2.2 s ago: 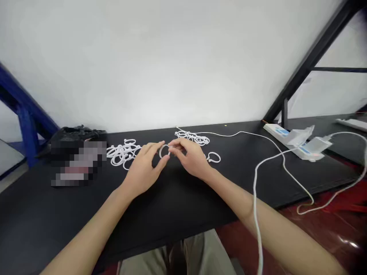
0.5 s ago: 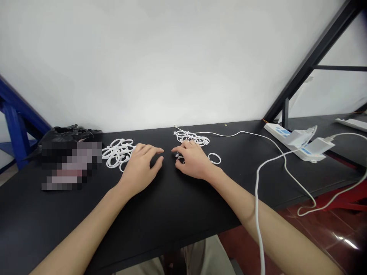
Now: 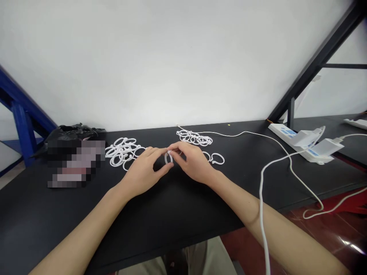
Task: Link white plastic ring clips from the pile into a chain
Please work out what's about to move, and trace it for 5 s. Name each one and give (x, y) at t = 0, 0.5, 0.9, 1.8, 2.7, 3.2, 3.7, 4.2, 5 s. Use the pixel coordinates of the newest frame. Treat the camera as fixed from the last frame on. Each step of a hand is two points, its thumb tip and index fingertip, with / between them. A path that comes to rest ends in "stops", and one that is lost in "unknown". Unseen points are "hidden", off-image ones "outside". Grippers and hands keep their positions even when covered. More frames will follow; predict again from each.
white plastic ring clip: (192, 165) (192, 165) (192, 165) (192, 165) (179, 163) (168, 156) (171, 157) (169, 160) hidden
left hand: (170, 162)/(171, 150) (172, 165)/(172, 150) (173, 165)/(171, 151) (124, 141)/(117, 138) (173, 164)/(172, 163) (169, 155)/(170, 150) (175, 165)/(174, 156) (175, 166)/(171, 155) (137, 154)/(135, 146)
right hand: (172, 152)/(168, 151) (170, 153)/(172, 158) (172, 151)/(172, 156) (186, 145)/(191, 146) (181, 149)/(184, 150) (167, 163)/(167, 156) (166, 157)/(172, 156) (170, 152)/(172, 157) (188, 142)/(188, 143)

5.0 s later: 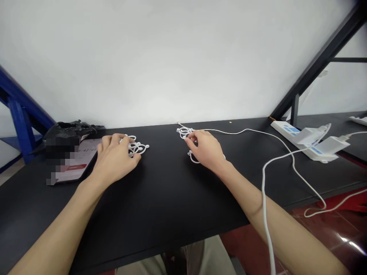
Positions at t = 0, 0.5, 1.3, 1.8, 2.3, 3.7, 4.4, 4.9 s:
white plastic ring clip: (194, 157) (193, 156) (165, 158) (167, 157) hidden hidden hidden hidden
white plastic ring clip: (217, 156) (217, 156) (217, 156) (217, 156) hidden (171, 160) (167, 157) hidden
left hand: (137, 151)/(135, 143) (137, 150)/(138, 140) (175, 164)/(170, 153) (173, 162)/(171, 150) (131, 148)/(124, 140) (173, 167)/(172, 149) (172, 161)/(168, 154) (141, 142)/(136, 131)
right hand: (188, 139)/(189, 141) (192, 150)/(190, 148) (171, 150)/(168, 149) (170, 148)/(169, 151) (199, 140)/(207, 139) (170, 152)/(173, 149) (169, 152)/(171, 153) (181, 142)/(181, 141)

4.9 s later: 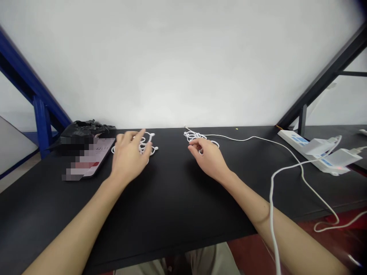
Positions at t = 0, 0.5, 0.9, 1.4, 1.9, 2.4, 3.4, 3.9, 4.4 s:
left hand: (151, 144)/(147, 133) (145, 146)/(139, 138) (149, 146)/(136, 133) (151, 146)/(137, 132) (153, 147)/(136, 136) (151, 149)/(139, 137) (156, 150)/(150, 136) (162, 153)/(160, 143) (170, 151)/(171, 156)
right hand: (190, 147)/(189, 146) (195, 151)/(197, 149) (196, 152)/(196, 148) (195, 156)/(194, 150) (192, 157)/(193, 151) (192, 157)/(192, 152) (195, 157)/(194, 148) (194, 152)/(193, 140) (179, 158)/(178, 144)

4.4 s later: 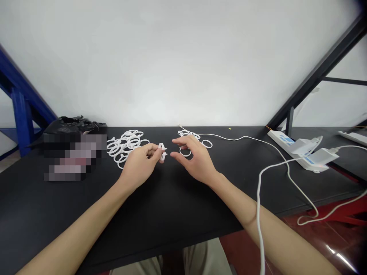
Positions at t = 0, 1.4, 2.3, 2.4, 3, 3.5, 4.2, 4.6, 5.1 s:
white plastic ring clip: (185, 151) hidden (182, 153) (178, 159) (173, 159) (176, 159) hidden hidden hidden
white plastic ring clip: (162, 153) (168, 157) hidden hidden hidden hidden hidden hidden hidden
left hand: (164, 149)/(164, 154) (172, 160)/(170, 151) (170, 155)/(169, 146) (179, 164)/(178, 152) (179, 163)/(177, 156) (182, 164)/(177, 154) (154, 145)/(149, 138) (151, 147)/(145, 141) (154, 147)/(151, 141)
right hand: (172, 156)/(171, 142) (173, 152)/(171, 151) (186, 152)/(181, 150) (183, 154)/(178, 153) (177, 150)/(176, 150) (176, 149)/(178, 153) (199, 139)/(201, 137) (200, 144)/(202, 141) (200, 142)/(200, 139)

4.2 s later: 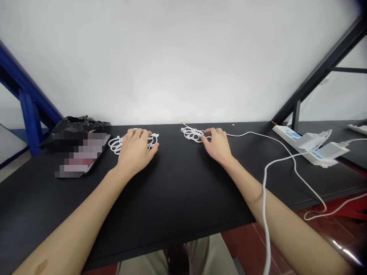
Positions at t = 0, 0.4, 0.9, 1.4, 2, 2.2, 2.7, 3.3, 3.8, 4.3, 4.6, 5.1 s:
white plastic ring clip: (209, 138) (207, 140) (206, 138) (178, 156) (178, 158) (157, 143) hidden hidden hidden hidden hidden hidden
white plastic ring clip: hidden hidden hidden hidden hidden hidden hidden (180, 140) (161, 163) (167, 160) (165, 161) hidden
left hand: (157, 143)/(152, 136) (154, 145)/(149, 139) (158, 145)/(154, 138) (183, 161)/(180, 154) (183, 162)/(179, 158) (158, 148)/(153, 138) (131, 149)/(123, 143) (155, 155)/(154, 150) (158, 156)/(162, 158) (170, 168)/(167, 151) (168, 168)/(166, 156) (123, 147)/(111, 142)
right hand: (202, 136)/(204, 133) (203, 141)/(205, 138) (203, 139)/(203, 136) (177, 150)/(178, 153) (178, 150)/(179, 154) (189, 138)/(188, 136) (196, 143)/(196, 140) (184, 147)/(182, 147) (163, 170)/(161, 160) (173, 155)/(171, 159) (170, 157)/(167, 156) (183, 148)/(184, 141)

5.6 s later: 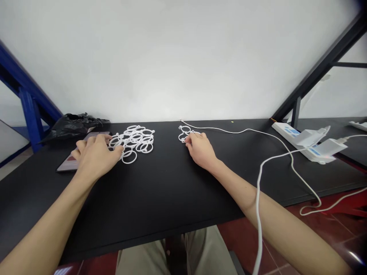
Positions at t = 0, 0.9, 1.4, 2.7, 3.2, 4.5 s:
white plastic ring clip: hidden (161, 156) (159, 148) hidden hidden hidden
white plastic ring clip: hidden (166, 150) (178, 151) (178, 152) (179, 153) (166, 158)
left hand: (121, 143)/(112, 140) (164, 158)/(162, 156) (162, 155)/(160, 160) (134, 146)/(135, 145) (139, 150)/(142, 151) (168, 165)/(167, 167)
right hand: (188, 143)/(186, 143) (173, 147)/(167, 142) (181, 144)/(177, 143) (179, 146)/(180, 142) (180, 149)/(181, 150) (168, 149)/(169, 154)

